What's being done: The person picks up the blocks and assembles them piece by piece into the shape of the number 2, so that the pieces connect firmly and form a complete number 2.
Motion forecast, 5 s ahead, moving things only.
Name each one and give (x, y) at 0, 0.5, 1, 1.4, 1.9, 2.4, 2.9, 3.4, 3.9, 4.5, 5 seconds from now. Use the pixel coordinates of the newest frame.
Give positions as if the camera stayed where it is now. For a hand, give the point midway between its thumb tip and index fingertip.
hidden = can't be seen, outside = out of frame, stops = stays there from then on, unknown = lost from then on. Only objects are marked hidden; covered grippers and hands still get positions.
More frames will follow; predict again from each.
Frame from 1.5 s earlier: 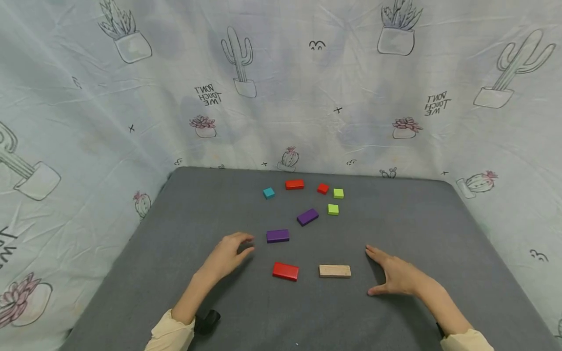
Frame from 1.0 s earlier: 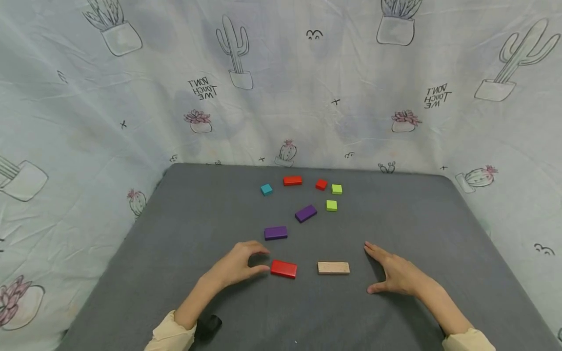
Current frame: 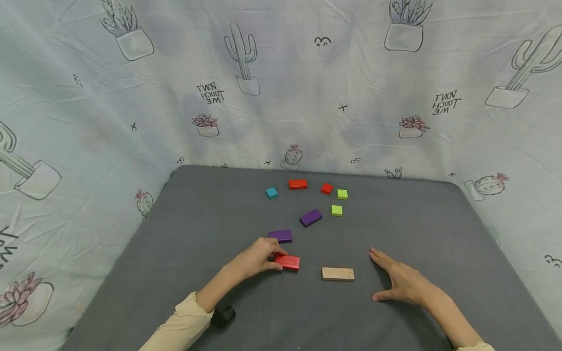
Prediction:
red rectangular block: (287, 262) (292, 260) (296, 258) stops
long natural wood block: (338, 274) (338, 274) (338, 274) (338, 274) (338, 274) (338, 274) (345, 268) (350, 260) (343, 258) (336, 254) (332, 254)
right hand: (369, 278) (370, 279) (369, 279) (369, 279) (370, 280) (343, 277) (350, 273) (356, 266) (350, 263) (343, 260) (338, 259)

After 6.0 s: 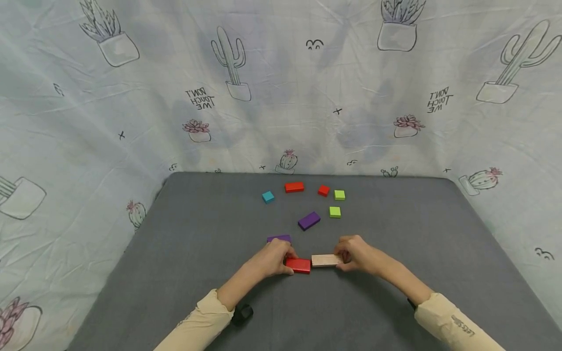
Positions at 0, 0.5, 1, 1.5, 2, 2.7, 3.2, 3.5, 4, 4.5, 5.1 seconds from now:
left hand: (293, 269) (293, 269) (294, 269) (294, 270) (293, 270) (293, 270) (266, 233) (268, 236) (275, 243) (278, 245) (287, 238)
right hand: (333, 264) (329, 268) (311, 268) stops

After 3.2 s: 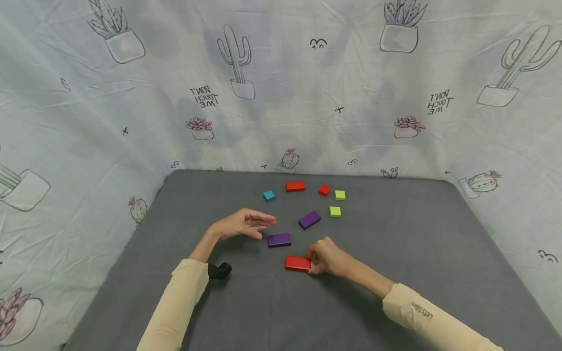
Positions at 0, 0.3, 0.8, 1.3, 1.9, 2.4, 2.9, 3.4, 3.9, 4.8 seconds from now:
purple rectangular block: (279, 240) (279, 240) (279, 240) (282, 241) (290, 235) (296, 233) (306, 235) (307, 243) (309, 247) (308, 248)
left hand: (266, 231) (268, 233) (275, 241) (278, 243) (287, 236) (293, 235) (302, 236) (304, 245) (307, 249) (309, 246)

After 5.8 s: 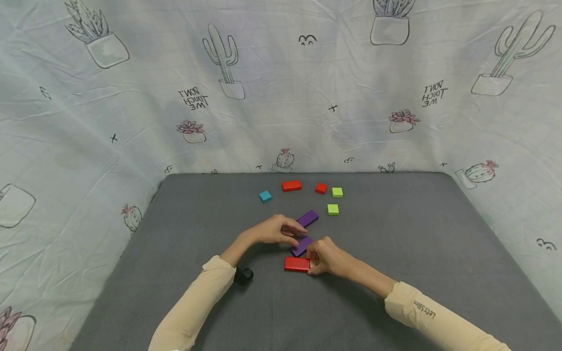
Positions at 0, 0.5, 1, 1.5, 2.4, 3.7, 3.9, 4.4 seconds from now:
purple rectangular block: (307, 219) (307, 219) (307, 219) (307, 220) (308, 218) (323, 224) stops
left hand: (300, 243) (298, 262) stops
right hand: (305, 270) (306, 271) (306, 270) (305, 218) (308, 221) (322, 226) stops

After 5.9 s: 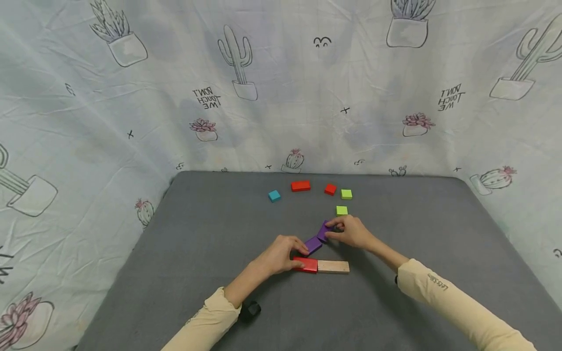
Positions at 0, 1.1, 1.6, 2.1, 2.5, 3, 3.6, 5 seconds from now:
small lime green block: (342, 211) (340, 209) (337, 206) (329, 209) (327, 212) (329, 213) stops
right hand: (325, 231) (341, 212) (338, 209) (330, 213) (327, 214) (330, 216) (331, 217) (349, 197)

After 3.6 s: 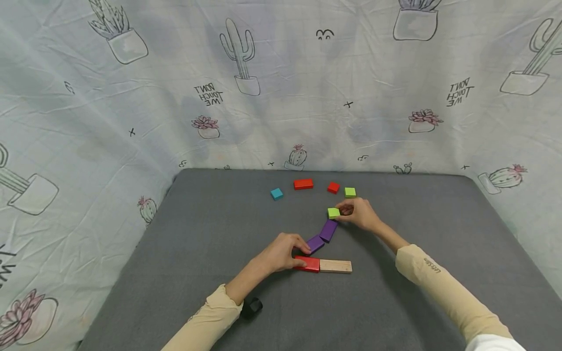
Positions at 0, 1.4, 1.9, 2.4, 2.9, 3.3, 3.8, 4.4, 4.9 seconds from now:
small lime green block: (350, 192) (350, 193) (354, 188) (354, 188) (353, 188) (352, 188) (345, 189) (339, 190) (334, 194)
right hand: (334, 215) (353, 195) (357, 191) (358, 190) (357, 190) (355, 190) (348, 191) (342, 192) (336, 195)

